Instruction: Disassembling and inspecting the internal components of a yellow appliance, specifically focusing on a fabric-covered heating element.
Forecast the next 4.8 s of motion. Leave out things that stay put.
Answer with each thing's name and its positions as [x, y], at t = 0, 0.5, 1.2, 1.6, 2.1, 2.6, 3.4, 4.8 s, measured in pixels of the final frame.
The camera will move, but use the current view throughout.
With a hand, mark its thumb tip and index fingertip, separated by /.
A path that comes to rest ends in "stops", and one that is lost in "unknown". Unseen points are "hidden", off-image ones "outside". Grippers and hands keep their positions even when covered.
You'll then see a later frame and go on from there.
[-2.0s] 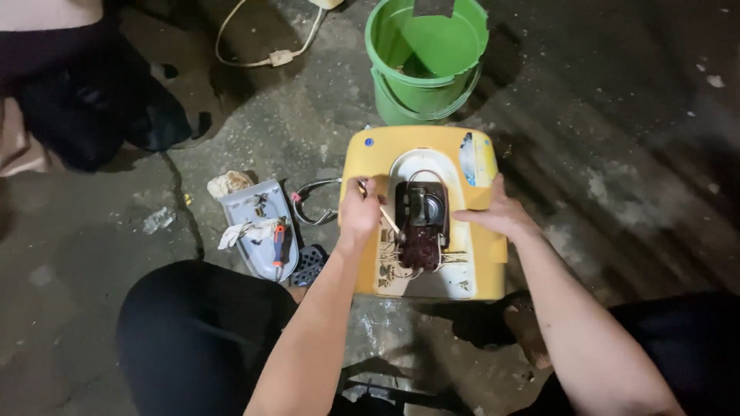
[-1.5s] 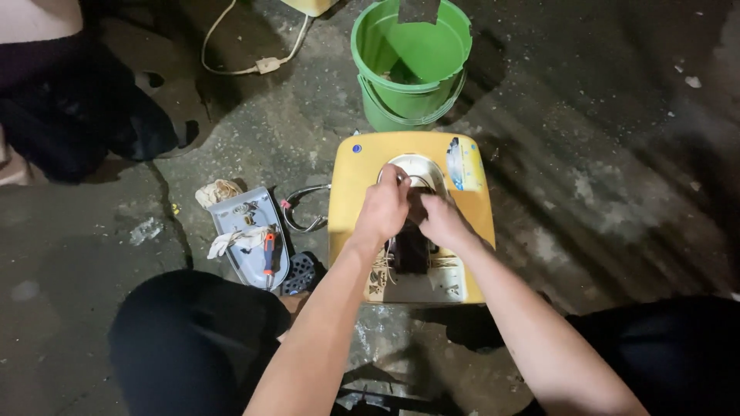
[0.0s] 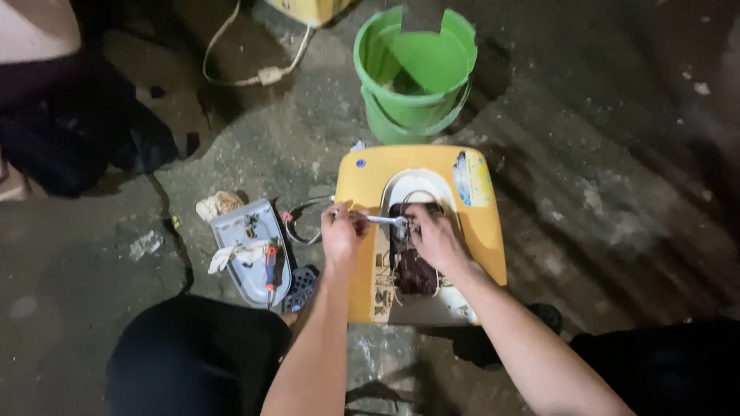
silver metal wrench: [372, 218] [373, 220] [408, 197] [420, 198] hidden hidden [423, 199] hidden
left hand: [339, 208]/[340, 205] [342, 208]/[344, 206] [408, 201]/[408, 192] [417, 202]/[414, 197] [415, 208]/[416, 196] [411, 211]/[417, 200] [415, 212]/[416, 205] [430, 192]/[406, 205]
right hand: [414, 236]/[407, 213] [415, 237]/[411, 218] [430, 238]/[419, 224] [434, 238]/[437, 227] [425, 236]/[431, 223] [422, 237]/[426, 223] [420, 235]/[428, 223] [425, 230]/[421, 229]

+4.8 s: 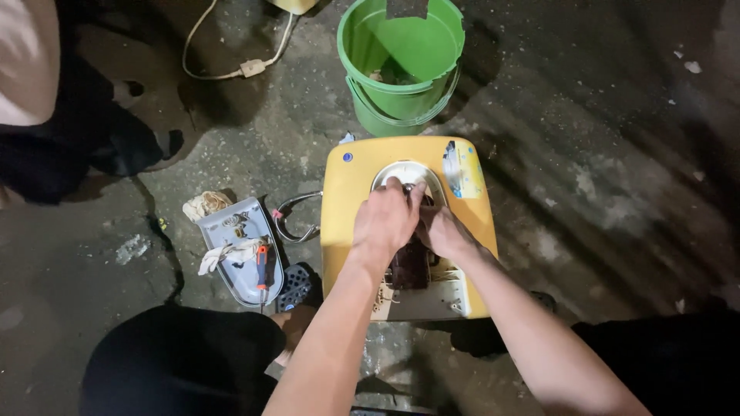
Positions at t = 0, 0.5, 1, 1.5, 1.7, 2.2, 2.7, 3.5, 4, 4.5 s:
left hand: [421, 187]/[398, 200] [407, 198]/[395, 205] [413, 200]/[405, 191] [413, 203]/[411, 191] [413, 203]/[412, 192] [414, 206]/[417, 199] [409, 207]/[410, 196] [408, 207]/[410, 201] [406, 210]/[411, 205] [402, 207]/[412, 204]

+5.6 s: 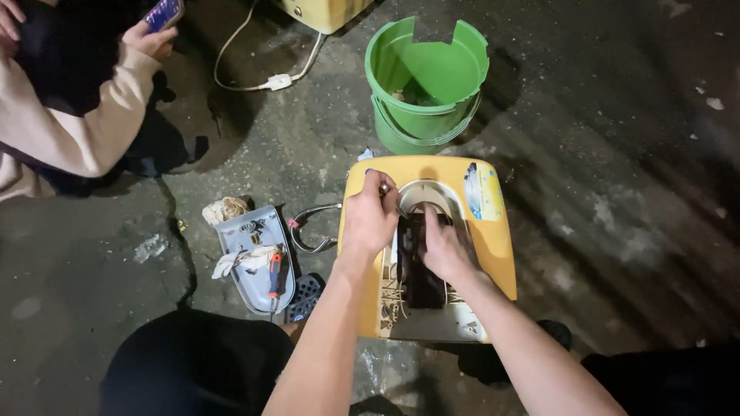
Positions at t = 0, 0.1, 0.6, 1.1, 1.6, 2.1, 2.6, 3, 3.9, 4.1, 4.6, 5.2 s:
silver metal wrench: [385, 191] [385, 191] [419, 212] [435, 221] [427, 205] [429, 210] [429, 212] [427, 212] [402, 195] [403, 196] [410, 202] [427, 215]
dark fabric-covered heating element assembly: [421, 260] [421, 261] [427, 268] [429, 275] [421, 255] [423, 261] [426, 258] [426, 258] [419, 253] [419, 254] [424, 256] [422, 262]
left hand: [393, 195]/[389, 190] [392, 194]/[388, 190] [424, 221]/[426, 216] [432, 227]/[433, 219] [425, 217]/[426, 212] [424, 220]/[429, 211] [426, 217]/[427, 215] [427, 220]/[427, 218] [405, 189]/[399, 186] [407, 189]/[399, 186] [414, 208]/[413, 203] [425, 222]/[429, 221]
right hand: [426, 249]/[428, 210] [427, 249]/[427, 207] [436, 257]/[438, 238] [422, 249]/[426, 236] [430, 241]/[433, 235] [428, 239]/[435, 239] [481, 199]/[484, 180] [486, 187]/[492, 174] [418, 244]/[422, 231] [422, 242]/[424, 231] [433, 239]/[434, 232] [427, 235]/[431, 232]

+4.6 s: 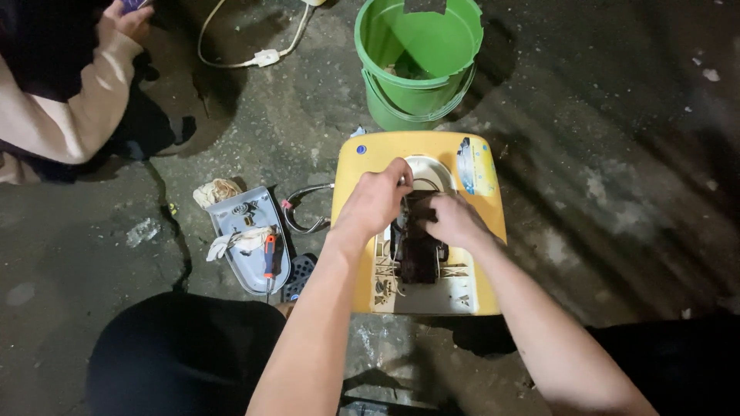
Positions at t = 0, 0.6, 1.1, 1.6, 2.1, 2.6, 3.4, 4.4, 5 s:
silver metal wrench: [402, 185] [420, 198] hidden hidden hidden hidden [362, 178] [408, 207] [403, 207]
left hand: [407, 190]/[405, 186] [418, 204]/[422, 204] [414, 203]/[421, 197] [412, 204]/[411, 192] [416, 205]/[416, 198] [413, 209]/[413, 200] [357, 173]/[341, 176] [402, 210]/[406, 194] [406, 203]/[404, 196]

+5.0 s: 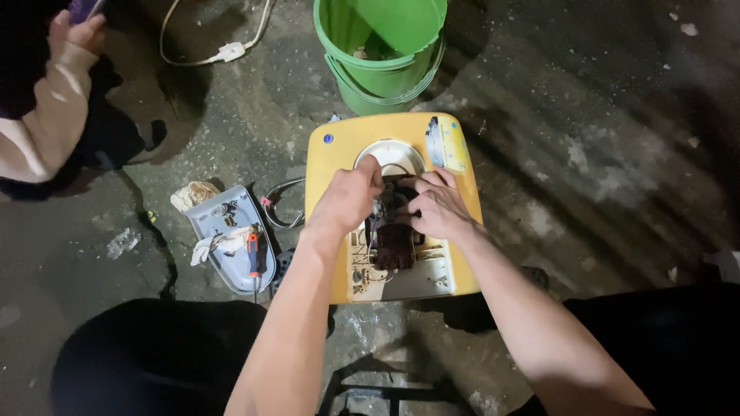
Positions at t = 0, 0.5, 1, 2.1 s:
right hand: [409, 221]/[408, 215] [387, 213]/[390, 196] [390, 216]/[393, 204] [402, 209]/[391, 199]

